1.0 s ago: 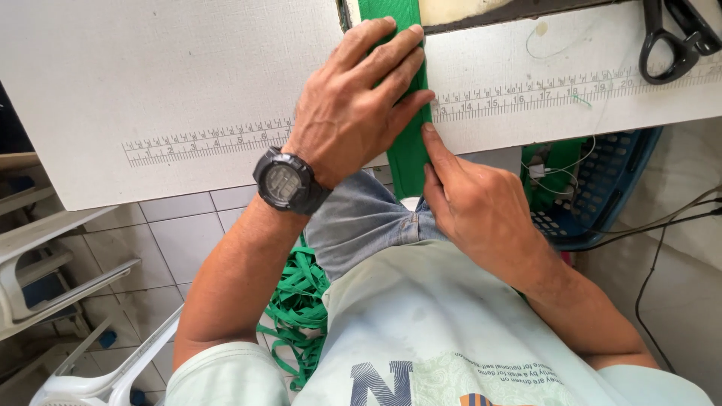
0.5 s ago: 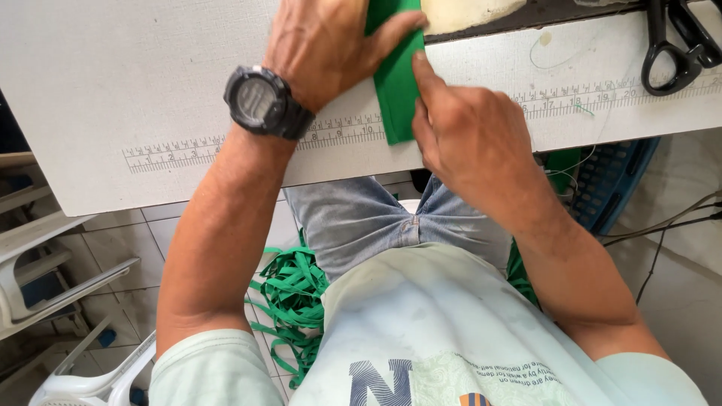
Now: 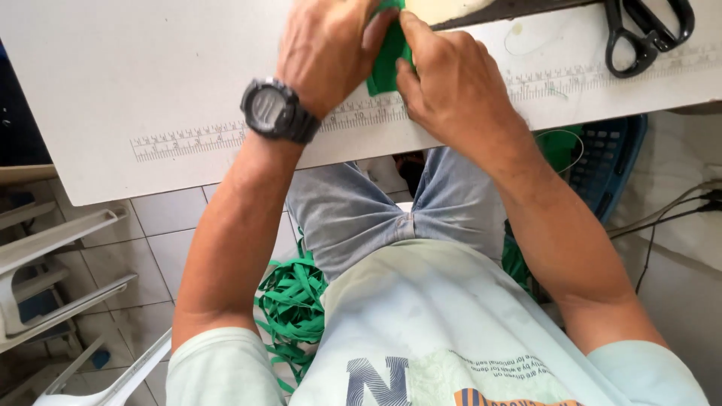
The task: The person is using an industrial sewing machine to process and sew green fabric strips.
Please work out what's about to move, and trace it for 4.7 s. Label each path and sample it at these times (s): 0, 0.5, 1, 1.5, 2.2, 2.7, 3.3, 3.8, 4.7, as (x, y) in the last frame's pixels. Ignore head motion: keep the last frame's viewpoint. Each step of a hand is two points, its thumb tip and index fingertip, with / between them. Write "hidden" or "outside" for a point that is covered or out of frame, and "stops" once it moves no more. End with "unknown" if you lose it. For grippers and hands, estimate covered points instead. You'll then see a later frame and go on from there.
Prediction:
folded green fabric strip: (389, 47) (398, 67) (400, 66) (398, 66) (402, 69) (391, 54) (394, 59) (387, 37) outside
left hand: (388, 8)/(378, 4) (401, 46)/(406, 25) (396, 53)/(403, 30) (395, 58)/(405, 40) (392, 67)/(409, 35) (390, 70)/(407, 49) (390, 76)/(403, 60) (388, 76)/(405, 60) (381, 46)/(401, 26)
right hand: (402, 64)/(404, 32) (409, 89)/(405, 44) (403, 83)/(415, 73) (425, 69)/(422, 92) (431, 100)/(441, 76) (433, 94)/(415, 75) (430, 90)/(413, 80) (425, 90)/(411, 82) (415, 60)/(402, 47)

